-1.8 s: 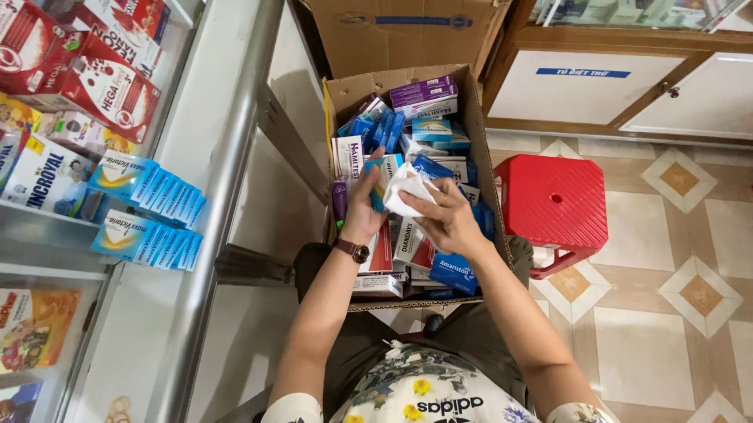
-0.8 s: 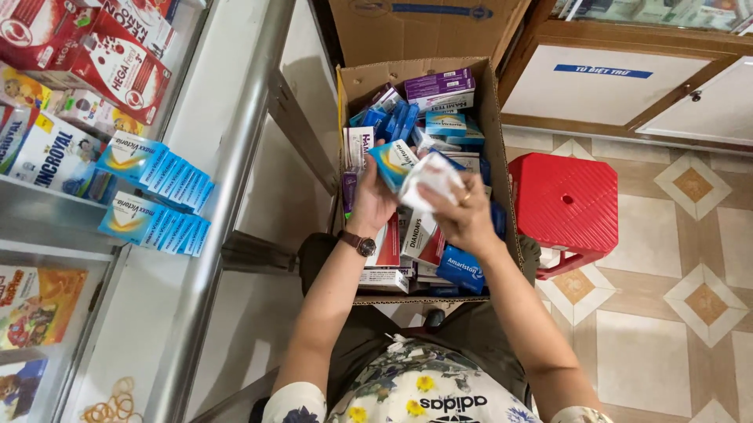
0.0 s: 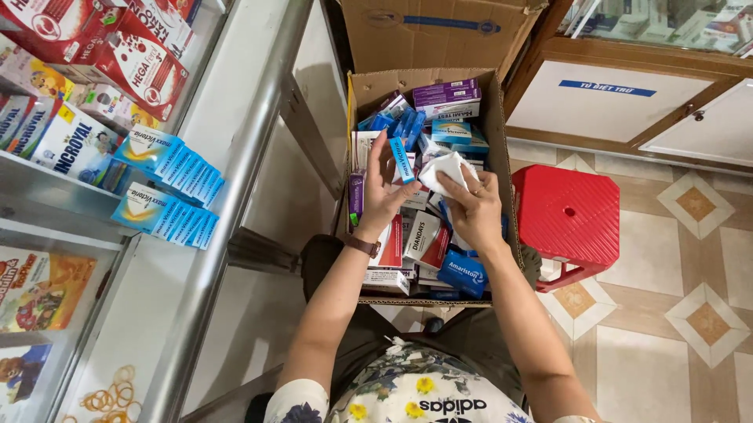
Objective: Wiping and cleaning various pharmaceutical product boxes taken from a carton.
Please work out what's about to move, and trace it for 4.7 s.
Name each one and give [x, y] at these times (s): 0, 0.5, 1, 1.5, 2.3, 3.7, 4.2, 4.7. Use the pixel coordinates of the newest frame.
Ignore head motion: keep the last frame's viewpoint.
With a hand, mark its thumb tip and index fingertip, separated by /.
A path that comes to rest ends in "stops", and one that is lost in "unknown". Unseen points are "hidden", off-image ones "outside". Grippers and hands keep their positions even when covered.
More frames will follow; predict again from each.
white wiping cloth: [445, 174] [444, 178] [442, 181] [441, 182] [501, 178] [514, 192] [511, 192] [503, 189]
light blue Maxx Victoria box: [401, 160] [366, 167] [153, 196] [142, 188] [131, 199] stops
light blue Maxx Victoria box: [452, 130] [452, 130] [452, 130] [452, 130] [452, 130] [452, 124] [451, 127] [435, 117]
left hand: [418, 185]/[385, 133] [387, 190]/[347, 135] [159, 224]/[151, 176] [159, 223]/[177, 184] [351, 170]/[367, 157] [455, 137]/[457, 130] [450, 141]/[449, 134] [426, 127]/[416, 119]
right hand: [449, 199]/[439, 175] [450, 203]/[440, 179] [443, 202]/[434, 181] [444, 202]/[434, 180] [504, 167]/[517, 146] [534, 177]/[537, 164] [527, 175]/[529, 161] [513, 176]/[518, 159]

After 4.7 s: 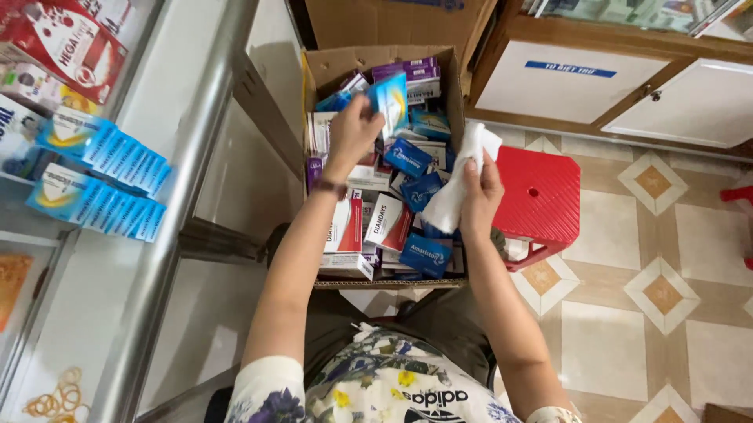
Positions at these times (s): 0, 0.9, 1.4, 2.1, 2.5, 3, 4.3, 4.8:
white wiping cloth: [461, 176] [362, 169] [421, 164] [405, 159] [364, 191] [390, 170] [361, 172] [384, 165]
light blue Maxx Victoria box: [389, 103] [387, 149] [385, 164] [372, 174] [352, 156] [365, 163] [341, 155] [330, 143]
left hand: [384, 114]/[373, 105] [350, 150]/[388, 135] [366, 188]/[383, 140] [355, 166]/[373, 147] [338, 153]/[362, 149] [353, 166]/[357, 149] [310, 146]/[357, 138] [350, 165]/[309, 115]
right hand: [470, 163]/[474, 146] [372, 196]/[358, 172] [419, 172]/[417, 144] [415, 177]/[401, 154] [388, 216]/[357, 204] [387, 190]/[380, 162] [386, 197]/[352, 181] [395, 187]/[377, 168]

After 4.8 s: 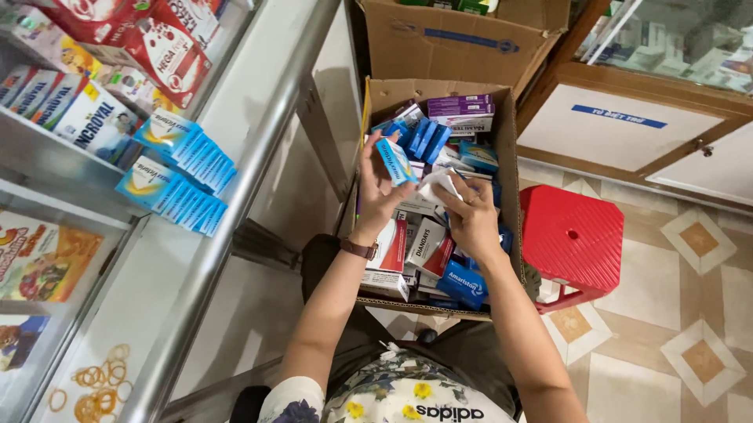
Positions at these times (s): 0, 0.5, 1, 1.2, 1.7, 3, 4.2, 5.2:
white wiping cloth: [440, 187] [443, 192] [439, 192] [442, 192] [501, 189] [523, 188] [512, 198] [542, 191]
light blue Maxx Victoria box: [395, 162] [299, 174] [144, 171] [145, 169] [152, 174] stops
light blue Maxx Victoria box: hidden hidden hidden hidden hidden hidden [463, 212] [478, 216]
left hand: [411, 184]/[377, 134] [324, 195]/[292, 162] [161, 207]/[167, 155] [166, 203]/[179, 158] [262, 167]/[285, 139] [394, 129]/[399, 124] [459, 192]/[448, 185] [487, 238]/[491, 200]
right hand: [448, 209]/[434, 189] [455, 213]/[438, 192] [452, 212]/[436, 192] [454, 212]/[439, 193] [500, 182]/[509, 159] [532, 176]/[540, 158] [517, 182]/[521, 165] [553, 177]/[567, 161]

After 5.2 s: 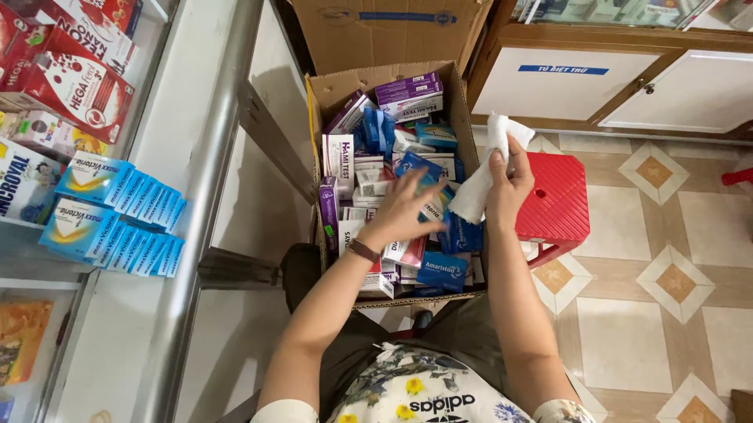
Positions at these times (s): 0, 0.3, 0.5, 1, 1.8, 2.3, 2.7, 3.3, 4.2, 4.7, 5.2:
white wiping cloth: [488, 168] [531, 160] [494, 166] [391, 167] [440, 165] [395, 184] [432, 192] [407, 194] [389, 199] [395, 193] [400, 202]
light blue Maxx Victoria box: [433, 202] [433, 184] [407, 168] [404, 148] [418, 186] [383, 164] [378, 167] [377, 168] [362, 168] [348, 148] [215, 177]
left hand: [445, 223]/[443, 184] [440, 210]/[438, 171] [393, 165]/[411, 154] [360, 155]/[402, 144] [417, 209]/[420, 157] [356, 160]/[387, 134] [370, 160]/[385, 150] [375, 160]/[375, 137] [352, 164]/[360, 127] [356, 158]/[310, 118] [186, 193]/[192, 157]
right hand: [496, 153]/[507, 134] [555, 153]/[558, 143] [510, 155]/[518, 139] [399, 196]/[385, 172] [440, 178]/[432, 158] [414, 209]/[390, 194] [429, 197]/[425, 177] [404, 213]/[397, 189] [393, 224]/[378, 196] [401, 212]/[388, 186] [406, 215]/[388, 193]

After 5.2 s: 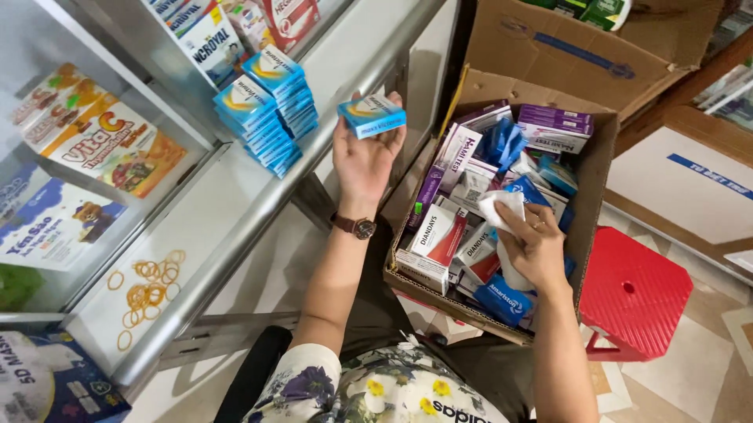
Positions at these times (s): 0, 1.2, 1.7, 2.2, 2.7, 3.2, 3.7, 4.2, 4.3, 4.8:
white wiping cloth: [504, 217] [506, 217] [583, 221] [578, 219] [537, 225] [522, 203] [545, 225] [560, 222] [558, 218] [494, 214]
light blue Maxx Victoria box: [372, 115] [242, 84] [236, 96] stops
light blue Maxx Victoria box: [516, 224] [516, 224] [516, 224] [522, 230] [515, 196] [497, 214] [519, 220] [497, 192] [500, 194] [483, 177]
left hand: [340, 118]/[359, 91] [226, 85]/[194, 76] [410, 131]/[409, 112] [507, 262]/[532, 214] [505, 225]/[520, 170] [492, 192]/[525, 187] [508, 248]/[534, 187] [501, 198]/[503, 160] [498, 198]/[502, 159] [484, 178]/[478, 148]
right hand: [501, 231]/[500, 203] [502, 231]/[502, 203] [592, 213]/[616, 196] [600, 215]/[606, 199] [548, 220]/[556, 207] [502, 228]/[512, 205] [550, 240]/[556, 216] [554, 227]/[572, 204] [551, 228]/[570, 203] [491, 242]/[489, 214]

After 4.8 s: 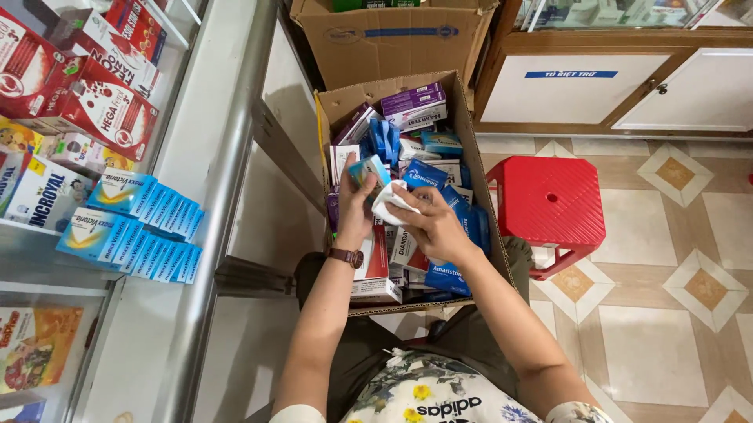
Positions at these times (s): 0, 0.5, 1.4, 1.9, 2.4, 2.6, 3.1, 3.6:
white wiping cloth: [393, 206] [413, 179] [396, 205] [401, 188] [428, 192] [423, 195] [418, 199] [419, 199]
light blue Maxx Victoria box: [371, 176] [397, 186] [371, 174] [373, 173] [348, 162] [264, 159] [109, 163] [125, 173]
left hand: [371, 177]/[356, 152] [372, 175]/[395, 160] [342, 172]/[354, 153] [342, 171]/[361, 156] [331, 165]/[327, 150] [251, 163]/[233, 145] [85, 158]/[55, 153] [104, 182]/[92, 174]
right hand: [406, 229]/[386, 209] [408, 209]/[403, 187] [417, 224]/[382, 212] [410, 210]/[387, 195] [428, 199]/[419, 176] [423, 202]/[413, 179] [418, 208]/[408, 186] [419, 207]/[408, 186]

